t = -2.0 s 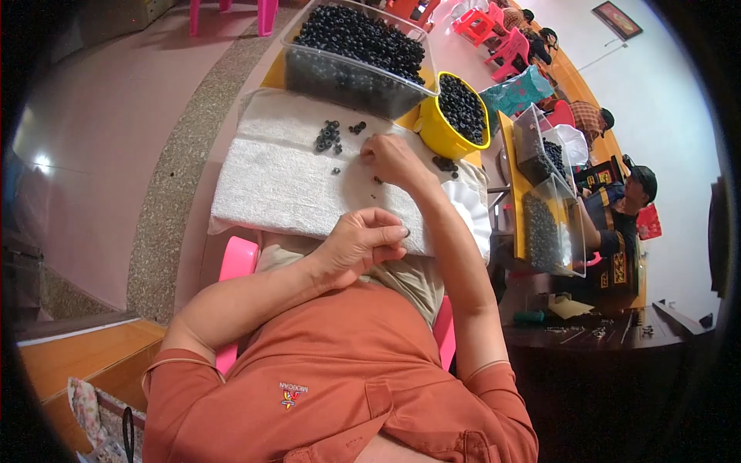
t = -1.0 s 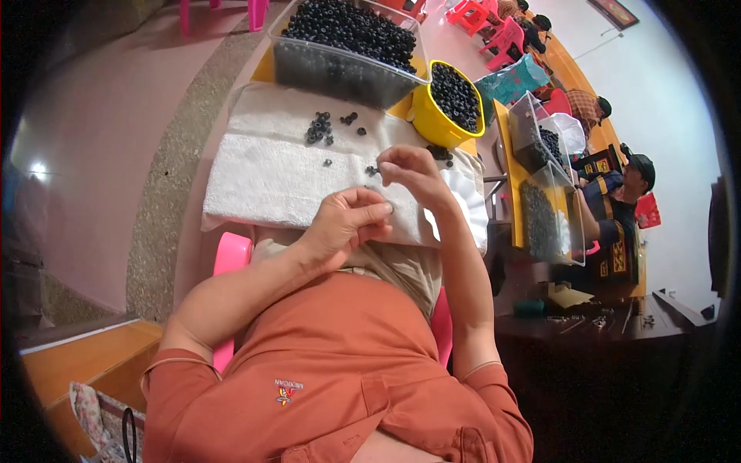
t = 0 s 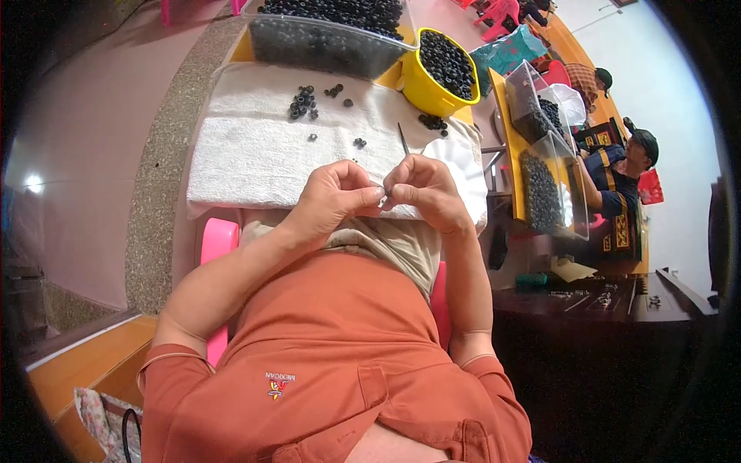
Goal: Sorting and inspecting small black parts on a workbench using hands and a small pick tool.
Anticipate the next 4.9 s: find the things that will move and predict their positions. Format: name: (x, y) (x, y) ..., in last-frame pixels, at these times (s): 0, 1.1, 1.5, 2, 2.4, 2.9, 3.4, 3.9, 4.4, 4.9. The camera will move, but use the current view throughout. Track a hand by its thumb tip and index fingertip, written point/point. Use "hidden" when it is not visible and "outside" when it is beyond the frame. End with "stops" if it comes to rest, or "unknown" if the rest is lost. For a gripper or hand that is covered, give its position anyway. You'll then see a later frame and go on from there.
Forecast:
small black round part: (383, 193) (386, 198) (388, 205) (390, 208) (389, 206) (386, 194) (382, 186) (380, 184) (379, 185) (386, 180)
left hand: (378, 192)/(371, 187) (383, 199)/(375, 196) (385, 205)/(377, 200) (386, 211)/(378, 204) (383, 209)/(374, 200) (379, 196)/(368, 191) (373, 187)/(363, 188) stops
right hand: (395, 190)/(401, 184) (394, 195)/(404, 190) (396, 202)/(401, 195) (400, 206)/(395, 206) (398, 200)/(392, 206) (397, 186)/(383, 192) (384, 190)/(386, 177) (376, 194)/(387, 176) (375, 195)/(383, 178) (385, 185)/(396, 168)

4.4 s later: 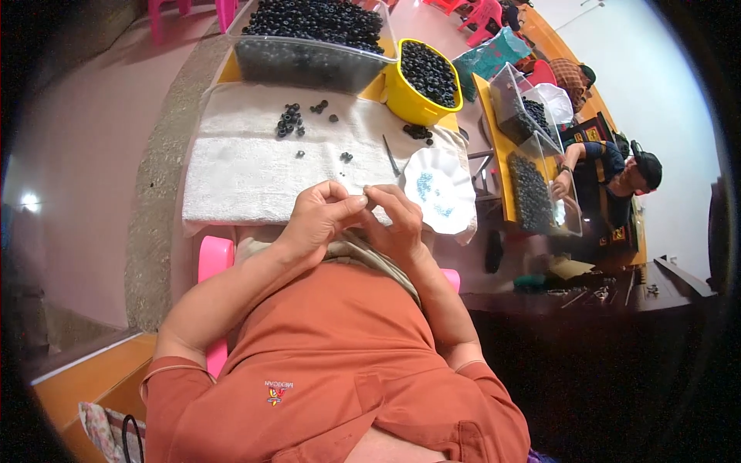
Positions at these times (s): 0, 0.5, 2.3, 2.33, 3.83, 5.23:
small black round part: (333, 118) (333, 118) (333, 118) (333, 118) (337, 122) (349, 173)
left hand: (359, 199)/(351, 200) (358, 197)/(353, 197) outside/(436, 445) (439, 454)/(444, 436) (400, 257)/(392, 250) (344, 174)/(346, 170)
right hand: (363, 207)/(369, 190) (372, 197)/(381, 180) (451, 148)/(451, 140) (450, 149)/(451, 141) (342, 130)/(339, 122) (363, 186)/(361, 176)

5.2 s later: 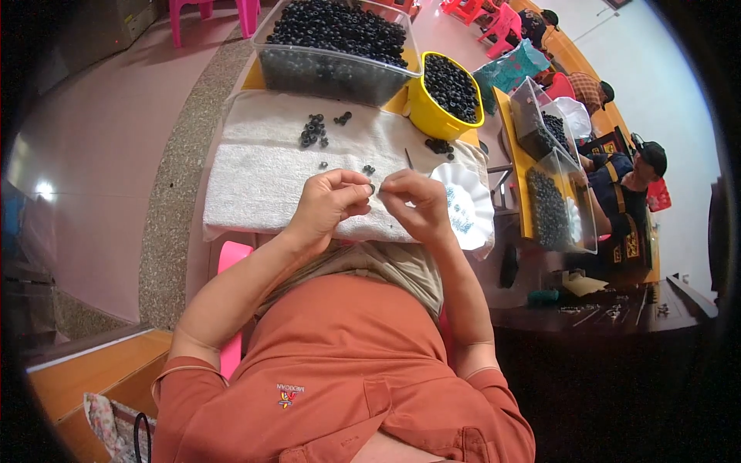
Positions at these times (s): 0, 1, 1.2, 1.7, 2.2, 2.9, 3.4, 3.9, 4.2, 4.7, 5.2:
small black round part: (372, 188) (395, 199) (411, 202) (417, 206) (425, 211) (425, 213) (429, 223) (427, 228) (421, 224) (409, 212) (400, 210)
small dark translucent cap: (382, 189) (392, 173) stops
left hand: (366, 187)/(368, 184) (369, 192)/(369, 190) (370, 194)/(369, 191) (371, 196)/(370, 192) (376, 205)/(375, 200) (377, 206)/(376, 203) (384, 216)/(384, 213) (392, 224)/(393, 220) (387, 220)/(387, 217) (381, 206)/(379, 202) (385, 208)/(380, 204)
right hand: (384, 200)/(383, 190) (378, 207)/(380, 189) (377, 206)/(379, 190) (443, 207)/(444, 199) (474, 213)/(470, 205) (472, 208)/(470, 202) (442, 215)/(437, 205) (402, 227)/(394, 225) (394, 234)/(396, 217) (410, 188)/(408, 179) (399, 179)/(389, 171)

